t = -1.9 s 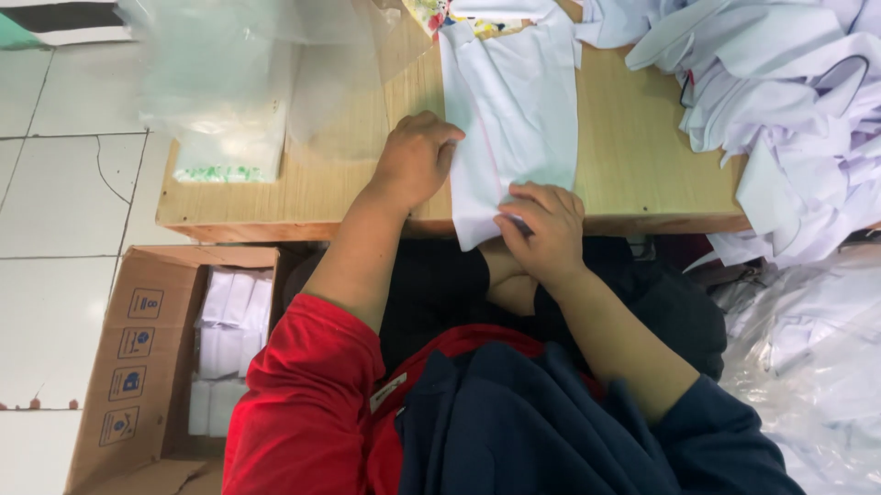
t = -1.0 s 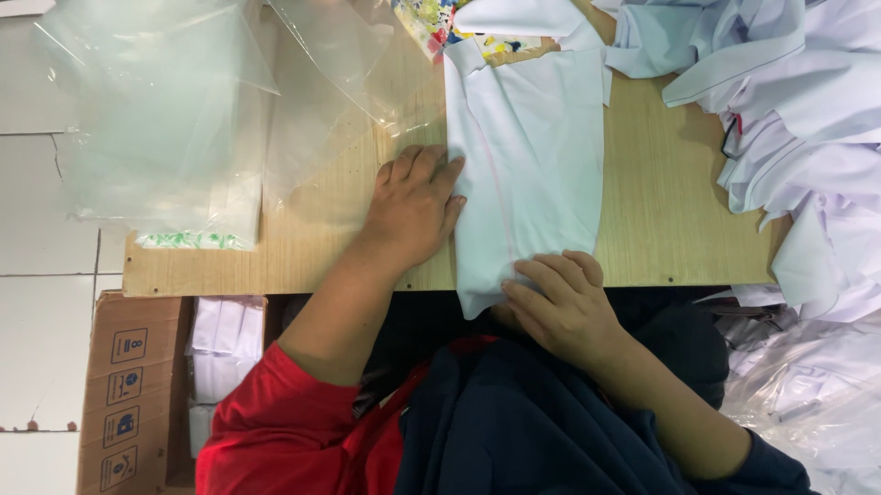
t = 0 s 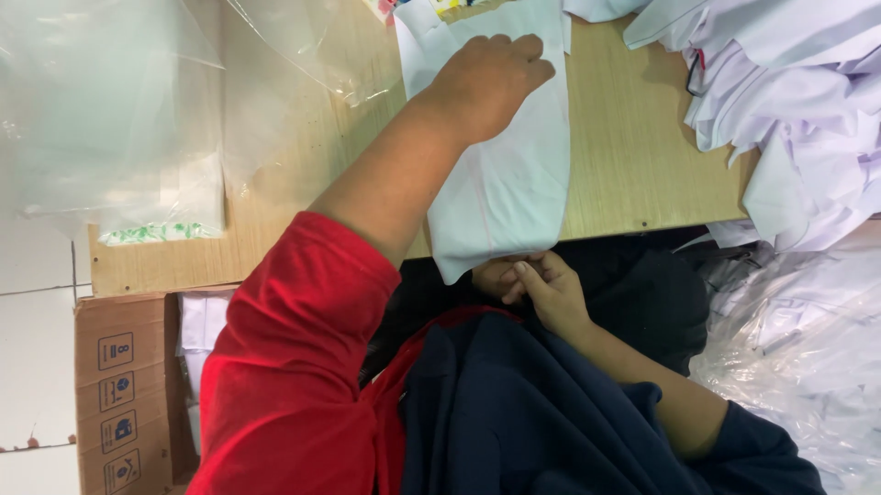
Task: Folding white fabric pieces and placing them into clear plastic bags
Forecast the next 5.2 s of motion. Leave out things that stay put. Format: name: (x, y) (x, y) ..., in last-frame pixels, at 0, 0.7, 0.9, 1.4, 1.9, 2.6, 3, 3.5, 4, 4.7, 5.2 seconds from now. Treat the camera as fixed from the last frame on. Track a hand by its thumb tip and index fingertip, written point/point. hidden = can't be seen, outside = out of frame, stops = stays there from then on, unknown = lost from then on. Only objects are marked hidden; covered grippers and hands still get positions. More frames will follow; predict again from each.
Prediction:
white fabric piece with red seam: (496, 135) (493, 154) (493, 154) (485, 154) (457, 145) (451, 146) (449, 144) (447, 137) (451, 139) (461, 141) (468, 142)
left hand: (486, 91)/(530, 84) (487, 93)/(552, 77) (512, 98)/(546, 98) (509, 90)/(530, 96) (456, 68)/(462, 57) (437, 106)/(443, 96) (424, 73)/(422, 37) (418, 74)/(396, 72) (427, 44)/(408, 13) (413, 85)/(414, 72) (409, 103)/(448, 103)
right hand: (518, 263)/(515, 265) (521, 273)/(551, 293) (521, 266)/(554, 288) (510, 253)/(529, 265) (492, 263)/(503, 270) (492, 273)/(488, 273) (480, 279)/(493, 269) (450, 205)/(448, 180) (458, 197)/(467, 182) (525, 176)/(532, 179) (513, 154)/(503, 140)

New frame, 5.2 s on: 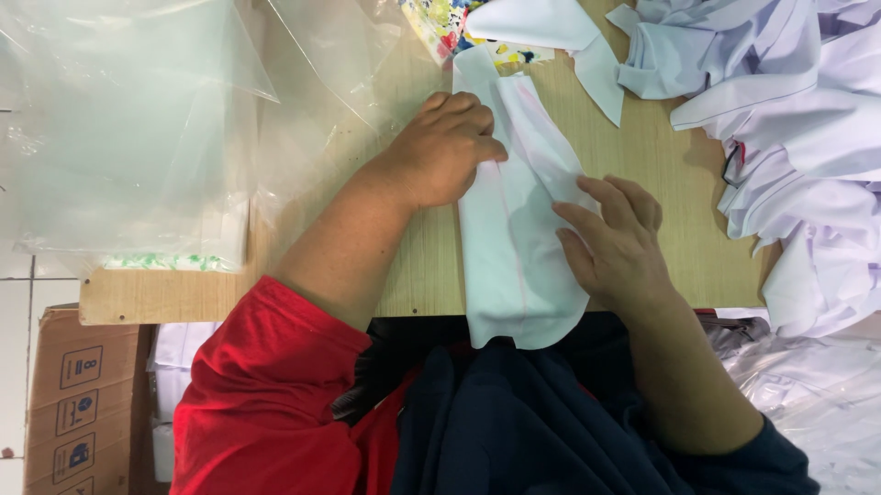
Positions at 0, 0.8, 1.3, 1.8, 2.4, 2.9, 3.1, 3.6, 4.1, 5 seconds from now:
white fabric piece with red seam: (520, 203) (522, 198) (524, 191) (519, 196) (516, 191) (516, 192) (505, 187) stops
left hand: (462, 153)/(502, 159) (456, 195)/(474, 140) (427, 219)/(463, 139) (454, 142)/(457, 111) (474, 121)/(471, 118) (475, 145)/(487, 153) (453, 139)/(470, 149) (422, 145)/(445, 163) (449, 194)/(465, 138) (453, 195)/(470, 125)
right hand: (567, 225)/(561, 210) (607, 170)/(615, 173) (521, 279)/(533, 268) (451, 364)/(430, 361) (488, 284)/(494, 286) (515, 287)/(512, 287) (492, 296)/(488, 291) (455, 302)/(457, 305) (520, 216)/(521, 161) (569, 251)/(586, 249)

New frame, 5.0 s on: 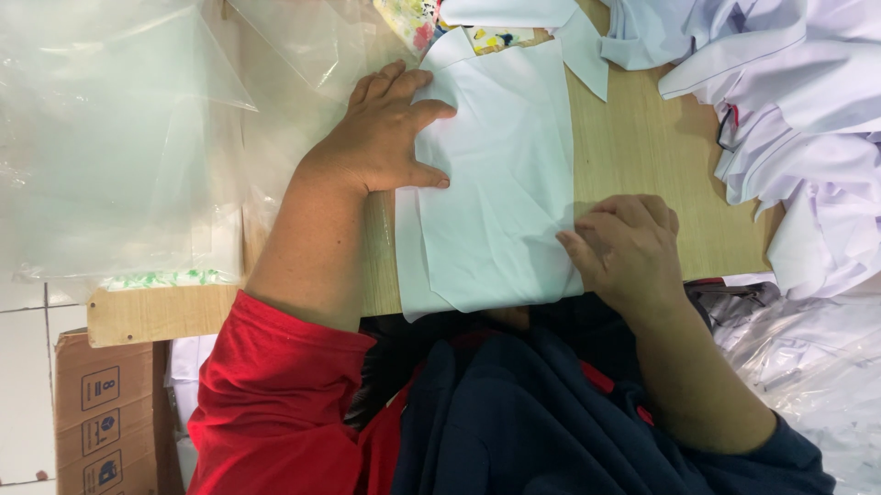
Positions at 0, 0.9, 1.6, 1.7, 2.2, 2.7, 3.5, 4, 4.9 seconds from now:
white fabric piece with red seam: (487, 176) (486, 175) (490, 174) (490, 174) (488, 174) (486, 170) (489, 184) (488, 198) (502, 183)
left hand: (441, 189)/(451, 116) (442, 189)/(450, 116) (439, 188)/(448, 115) (441, 189)/(450, 114) (442, 187)/(449, 104) (446, 335)/(449, 294) (440, 328)/(446, 308) (440, 324)/(430, 320) (486, 331)/(485, 326)
right hand: (562, 234)/(581, 231) (557, 246)/(573, 216) (562, 125)/(574, 108) (559, 120)/(565, 119) (521, 150)/(523, 105) (514, 165)/(516, 111) (569, 300)/(577, 298) (491, 331)/(495, 317) (482, 210)/(472, 220)

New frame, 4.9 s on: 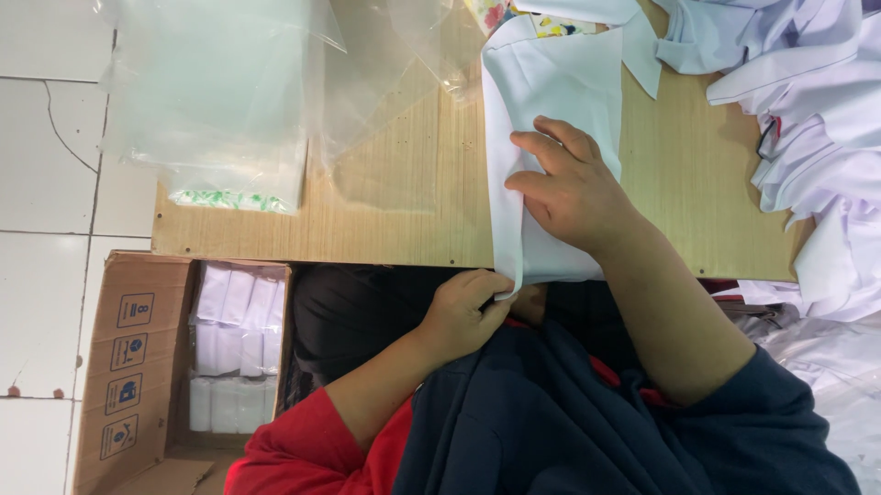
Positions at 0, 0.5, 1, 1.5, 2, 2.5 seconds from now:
clear plastic bag: (416, 36) (416, 36) (416, 36) (419, 23) (434, 40) (434, 40)
left hand: (514, 293)/(515, 287) (527, 317)/(526, 303) (505, 207)/(507, 197) (423, 70)/(392, 58) (593, 123)/(623, 135) (572, 123)/(586, 134)
right hand: (527, 177)/(517, 184) (541, 188)/(531, 193) (615, 245)/(631, 236) (600, 254)/(622, 254) (608, 249)/(615, 257) (600, 250)/(604, 246)

